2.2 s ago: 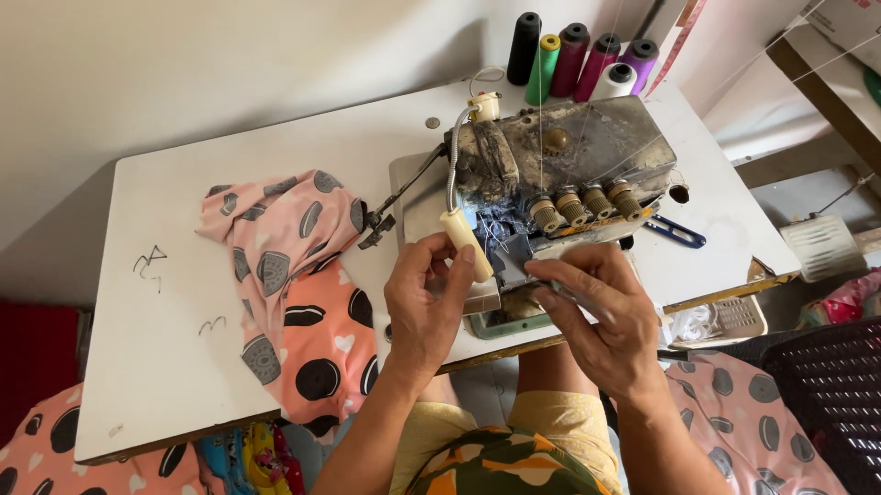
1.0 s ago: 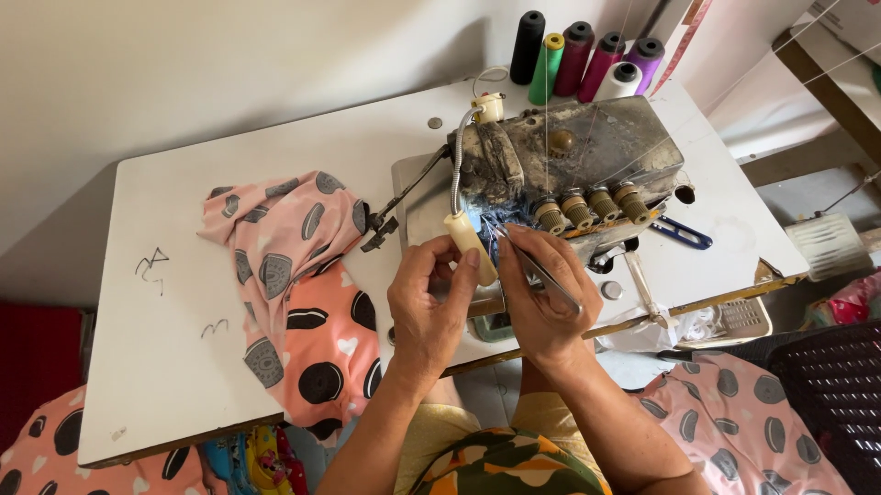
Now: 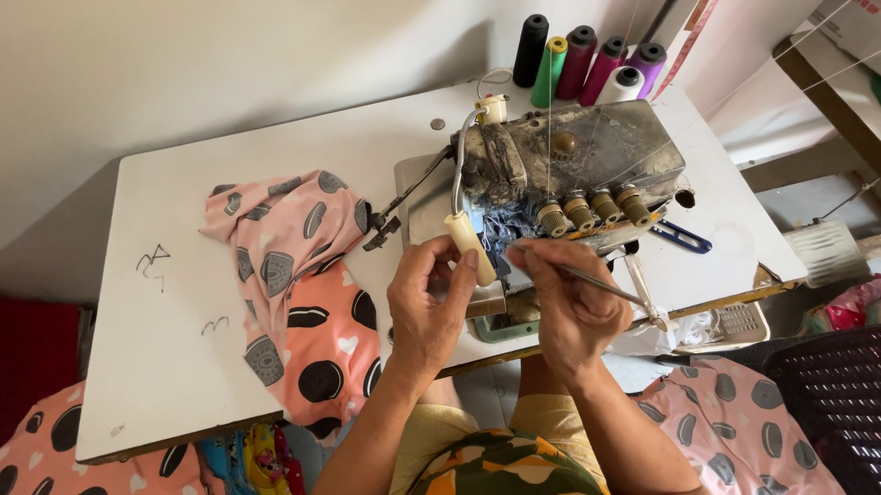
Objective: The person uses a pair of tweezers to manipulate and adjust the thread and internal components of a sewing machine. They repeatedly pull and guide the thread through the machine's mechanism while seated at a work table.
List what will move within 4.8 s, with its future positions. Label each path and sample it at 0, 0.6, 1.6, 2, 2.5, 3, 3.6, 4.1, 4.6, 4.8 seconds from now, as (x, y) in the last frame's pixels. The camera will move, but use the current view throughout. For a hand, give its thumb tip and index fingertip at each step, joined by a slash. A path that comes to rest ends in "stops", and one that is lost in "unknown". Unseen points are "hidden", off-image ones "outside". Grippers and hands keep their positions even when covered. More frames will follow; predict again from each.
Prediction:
metal tweezers: (592, 281) (603, 299) (598, 303) (536, 275) (547, 277) (506, 271) (568, 285) (566, 289) (576, 294) (575, 298)
cream gooseneck lamp: (471, 249) (472, 252) (462, 247) (462, 247) (462, 247) (462, 247) (462, 247) (473, 256) (481, 267) (483, 272)
thin white thread: (507, 247) (523, 294) (491, 279) (487, 270) (493, 259) (480, 259) (487, 279) (500, 278) (509, 282) (512, 282)
left hand: (471, 257)/(462, 242) (457, 268)/(466, 248) (482, 312)/(480, 304) (469, 283)/(468, 274) (475, 264)/(475, 266) (477, 277)/(474, 275) (454, 293)/(449, 284) (462, 249)/(457, 212) (480, 248)/(473, 215) (480, 248)/(464, 213)
right hand: (529, 254)/(532, 248) (556, 307)/(558, 303) (563, 320)/(549, 317) (503, 277)/(506, 273) (506, 281)/(509, 270) (482, 259)/(484, 249) (485, 295)/(495, 292) (507, 302)/(504, 295) (507, 298)/(512, 297) (511, 295)/(514, 296)

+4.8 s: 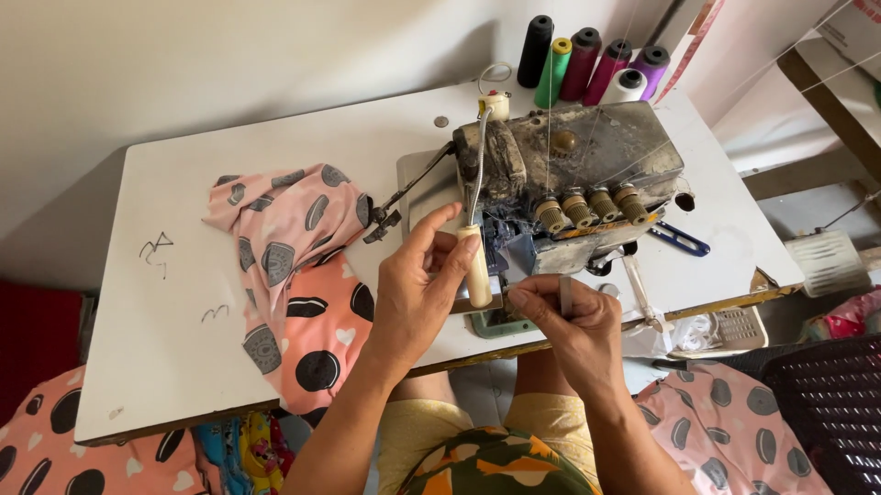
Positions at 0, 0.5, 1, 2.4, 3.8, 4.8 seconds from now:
metal tweezers: (566, 296) (572, 325) (596, 287) (608, 291) (611, 339) (595, 295)
thin white thread: (504, 278) (513, 278) (524, 278) (533, 272) (522, 267) (506, 244)
left hand: (473, 243)/(459, 209) (510, 298)/(532, 291) (517, 282)/(522, 281) (535, 272)/(534, 273) (499, 250)/(494, 270) (383, 296)/(391, 312)
right hand: (503, 291)/(506, 292) (508, 323)/(516, 316) (524, 279)/(518, 276) (539, 273)/(526, 281) (538, 315)/(553, 292) (528, 254)/(533, 258)

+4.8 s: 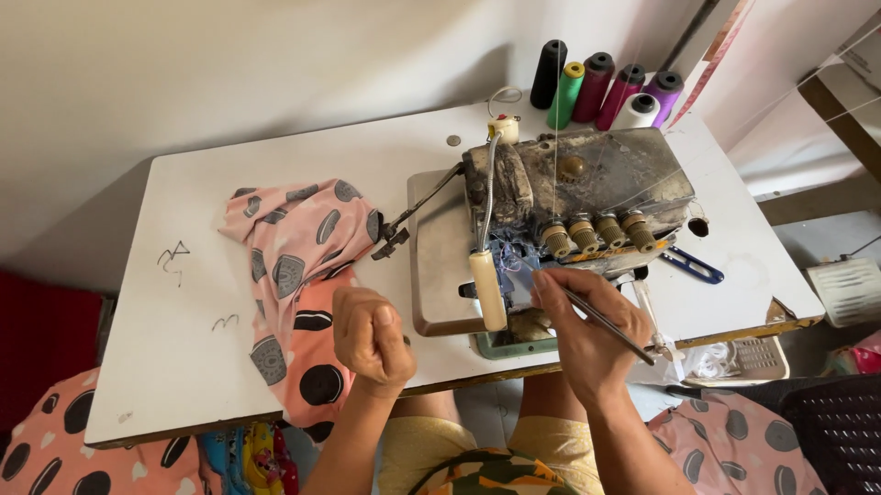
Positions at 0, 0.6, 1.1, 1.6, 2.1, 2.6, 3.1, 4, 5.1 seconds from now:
metal tweezers: (600, 319) (576, 286) (607, 304) (626, 301) (620, 298) (624, 300) (626, 301) (610, 306) (597, 335)
thin white thread: (512, 264) (495, 252) (505, 258) (531, 254) (529, 252) (529, 252) (533, 251) (522, 256) hidden
left hand: (388, 311)/(395, 326) (372, 297)/(385, 325) (421, 271)/(449, 262) (480, 276)/(493, 249) (479, 257)/(475, 256) (480, 257)/(497, 237) (476, 233)/(516, 227) (474, 274)/(465, 247) (503, 259)/(510, 261)
right hand: (533, 274)/(538, 279) (509, 249)/(514, 259) (531, 259)/(534, 269) (564, 261)/(563, 270) (561, 262)/(560, 265) (567, 263)/(563, 269) (568, 262)/(566, 270) (552, 271)/(552, 272) (542, 298)/(547, 301)

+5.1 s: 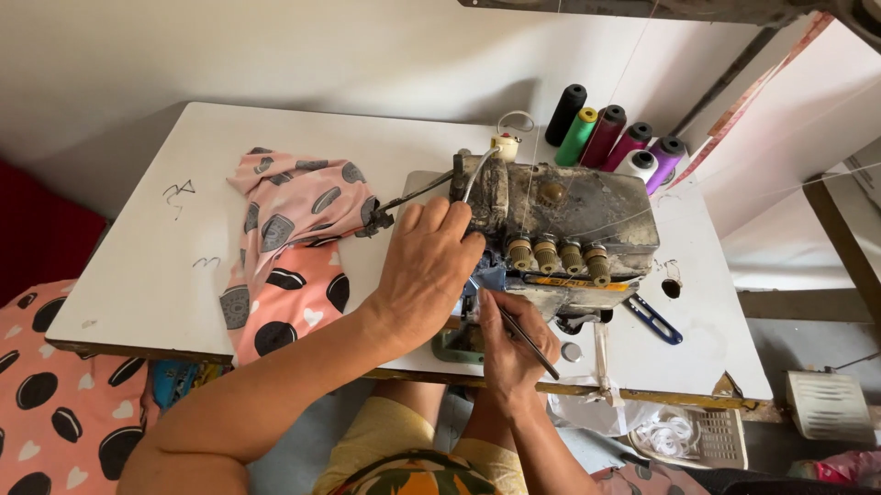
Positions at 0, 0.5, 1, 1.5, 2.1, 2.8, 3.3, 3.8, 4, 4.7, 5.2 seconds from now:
metal tweezers: (523, 338) (524, 345) (538, 361) (591, 383) (522, 338) (538, 338) (517, 329) (521, 338) (524, 397) (516, 371) (515, 353)
thin white thread: hidden (477, 275) (492, 283) (469, 269) (454, 281) (471, 279) (453, 288) (459, 277) (447, 265) (460, 272) (455, 273)
left hand: (459, 250)/(464, 253) (450, 235)/(458, 253) (471, 279)/(486, 269) (446, 307)/(460, 273) (439, 286)/(448, 260) (464, 274)/(461, 228) (449, 272)/(486, 247) (453, 277)/(457, 279) (442, 266)/(436, 265) (453, 262)/(450, 275) (445, 266)/(444, 279)
right hand: (483, 292)/(488, 297) (489, 316)/(501, 306) (501, 326)/(513, 317) (555, 339)/(553, 330) (454, 298)/(456, 297) (470, 294)/(470, 293) (458, 291)/(448, 303) (479, 291)/(458, 282) (515, 396)/(506, 310) (480, 328)/(483, 310) (461, 310)/(472, 300)

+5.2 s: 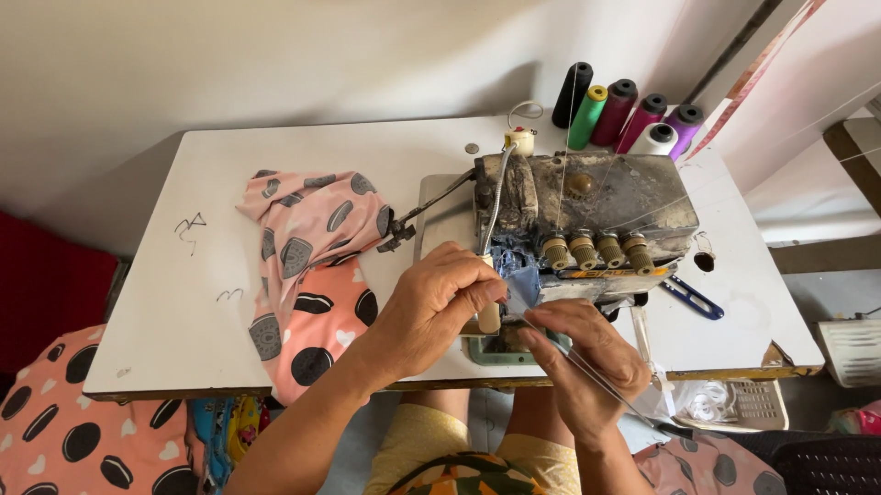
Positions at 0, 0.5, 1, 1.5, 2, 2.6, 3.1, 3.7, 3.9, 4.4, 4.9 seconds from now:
metal tweezers: (589, 373) (588, 363) (591, 345) (562, 366) (584, 322) (547, 312) (541, 312) (532, 307) (526, 305) (538, 313) (535, 313)
thin white thread: (511, 294) (505, 279) (495, 269) (505, 281) (508, 266) (497, 249) hidden hidden hidden hidden hidden
left hand: (500, 289)/(498, 301) (464, 271)/(473, 262) (491, 279)/(488, 262) (500, 275)/(505, 289) (396, 270)/(413, 280) (382, 287)/(389, 303) (375, 284)/(384, 302) stops
right hand: (523, 333)/(532, 321) (525, 309)/(532, 311) (524, 302)/(529, 308) (505, 316)/(520, 307) (522, 270)/(524, 270) (502, 258)/(507, 259) (501, 254)/(506, 256) (495, 250)/(500, 252) (490, 249)/(495, 249) (493, 256)/(502, 257) (498, 255)/(503, 254)

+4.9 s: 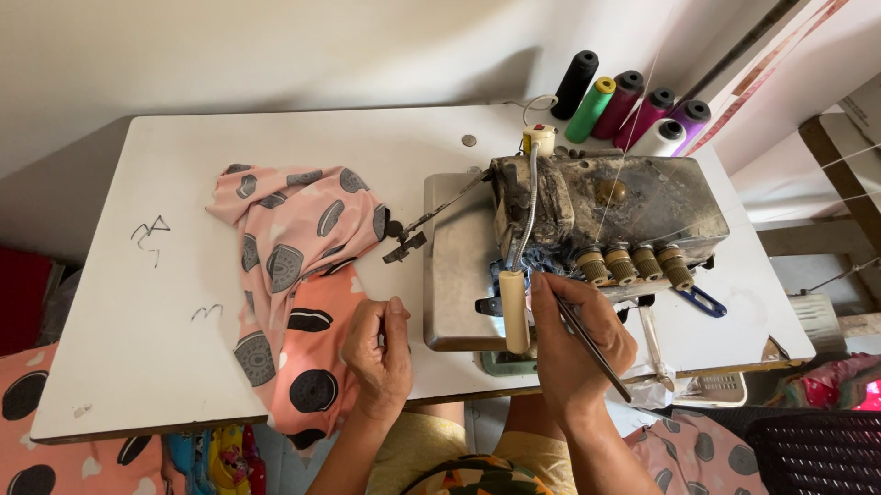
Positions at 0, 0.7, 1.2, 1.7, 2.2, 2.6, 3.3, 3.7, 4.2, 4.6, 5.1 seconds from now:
thin white thread: hidden hidden hidden hidden hidden hidden (531, 274) (535, 278) (540, 283) (538, 293) (547, 279)
right hand: (541, 279)/(546, 278) (532, 275)/(540, 271) (532, 275)/(541, 274) (532, 273)/(539, 274) (533, 279)/(538, 277) (531, 278)/(540, 283) (534, 278)/(540, 281) (534, 288)/(552, 287) (534, 302)/(551, 283) (536, 308)/(559, 291) (552, 285)/(565, 280)

